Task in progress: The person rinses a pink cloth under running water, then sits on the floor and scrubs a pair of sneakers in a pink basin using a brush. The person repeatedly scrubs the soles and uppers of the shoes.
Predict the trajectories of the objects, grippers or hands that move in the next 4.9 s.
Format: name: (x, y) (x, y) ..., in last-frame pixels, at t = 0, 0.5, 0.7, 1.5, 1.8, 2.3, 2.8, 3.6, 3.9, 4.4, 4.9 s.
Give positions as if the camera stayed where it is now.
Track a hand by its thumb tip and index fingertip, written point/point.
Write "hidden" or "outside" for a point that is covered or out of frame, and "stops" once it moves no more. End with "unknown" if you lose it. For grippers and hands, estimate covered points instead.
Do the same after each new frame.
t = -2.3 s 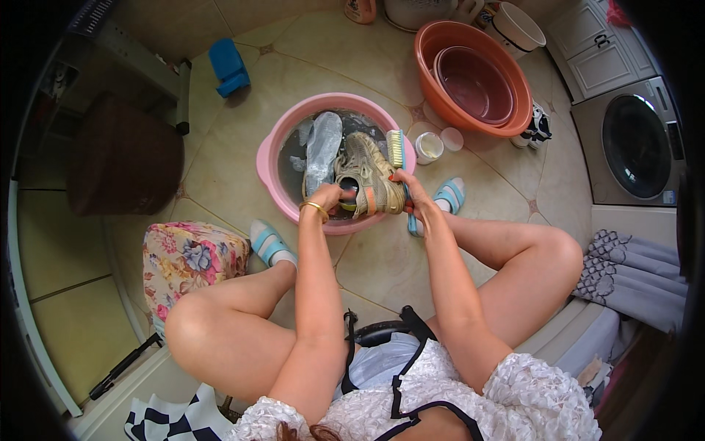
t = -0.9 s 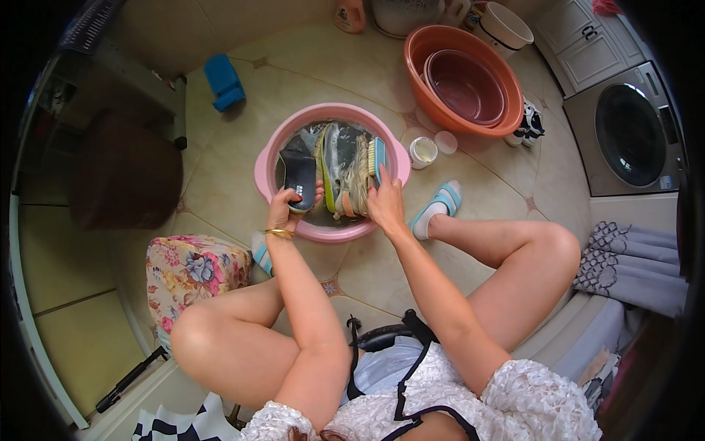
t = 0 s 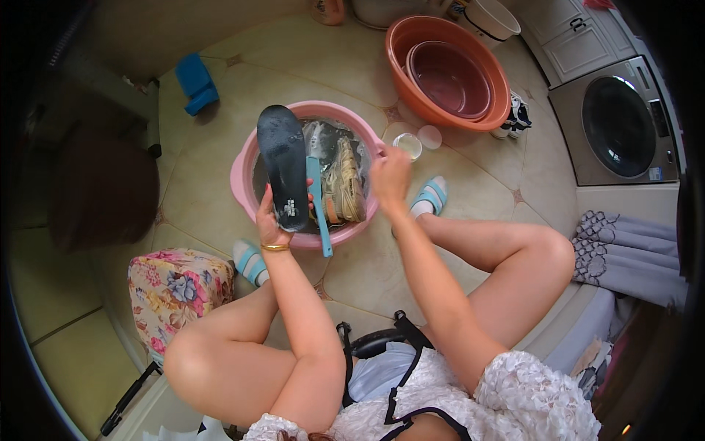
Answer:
black insole with yellow underside: (283, 165) (289, 163) (295, 160) (304, 164) (300, 162) (303, 162) (316, 155) (301, 163) (275, 171) (271, 172) (307, 169)
light blue scrub brush: (317, 196) (317, 196) (317, 196) (317, 196) (317, 196) (317, 196) (317, 196) (317, 196) (317, 196) (312, 180) (316, 202)
left hand: (265, 184)/(296, 172) (272, 183)/(300, 172) (277, 180)/(304, 169) (285, 184)/(314, 172) (282, 182)/(311, 171) (285, 181)/(315, 171) (296, 180)/(316, 166) (286, 175)/(310, 159) (262, 182)/(284, 164) (261, 187)/(285, 167) (298, 190)/(320, 178)
right hand: (375, 162)/(375, 149) (393, 158)/(399, 148) (403, 152)/(405, 143) (403, 144)/(399, 145) (399, 149)/(397, 150) (416, 147)/(407, 142) (330, 189)/(324, 155) (328, 241)/(326, 206) (333, 220)/(327, 201) (322, 213)/(327, 183) (339, 231)/(331, 214)

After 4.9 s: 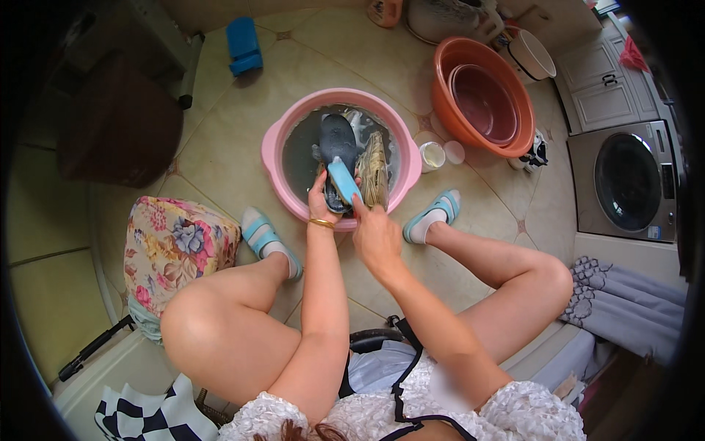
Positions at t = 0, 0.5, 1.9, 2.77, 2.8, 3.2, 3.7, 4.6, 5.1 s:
black insole with yellow underside: (338, 152) (335, 156) (328, 139) (337, 140) (337, 140) (336, 137) (336, 134) (330, 140) (343, 134)
light blue scrub brush: (345, 183) (343, 196) (344, 154) (345, 177) (344, 173) (346, 160) (348, 160) (347, 162) (358, 157)
left hand: (326, 170)/(348, 164) (322, 169)/(343, 165) (329, 156)/(337, 146) (322, 158)/(351, 151) (323, 158)/(352, 151) (327, 162)/(350, 153) (327, 158)/(353, 152) (325, 158)/(350, 153) (333, 157)/(357, 151)
right hand: (361, 216)/(356, 198) (358, 231)/(354, 208) (369, 185)/(360, 167) (358, 213)/(351, 196) (358, 206)/(352, 189) (358, 196)/(354, 178) (360, 193)/(357, 174) (359, 198)/(358, 176) (369, 188)/(366, 169)

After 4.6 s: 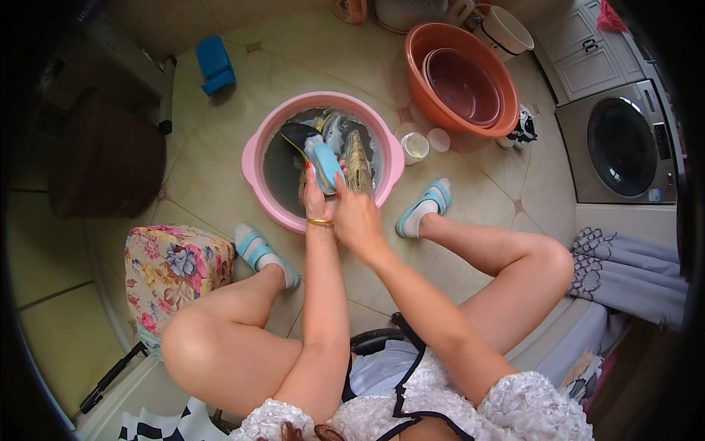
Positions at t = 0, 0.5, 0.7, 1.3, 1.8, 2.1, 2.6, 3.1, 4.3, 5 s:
black insole with yellow underside: (310, 147) (321, 139) (313, 140) (324, 146) (330, 181) (333, 186) (322, 187) (325, 183) (329, 182) (323, 183)
light blue scrub brush: (327, 166) (338, 160) (330, 158) (341, 141) (338, 189) (333, 158) (328, 194) (326, 165) (327, 149) (318, 150)
right hand: (343, 201)/(340, 179) (352, 190)/(347, 171) (346, 186)/(341, 168) (343, 177)/(351, 150) (352, 219)/(356, 197) (348, 189)/(346, 175) (343, 216)/(341, 201) (340, 198)/(338, 178) (339, 181)/(338, 163) (336, 184)/(331, 166)

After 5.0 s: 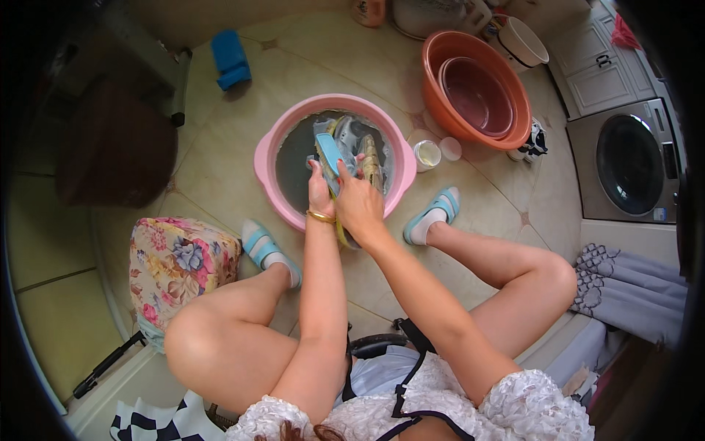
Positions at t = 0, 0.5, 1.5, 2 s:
light blue scrub brush: (329, 154) (329, 192) (335, 151) (332, 186)
right hand: (345, 190)/(341, 171) (345, 217)/(340, 196) (348, 186)/(343, 167) (345, 210)/(340, 189)

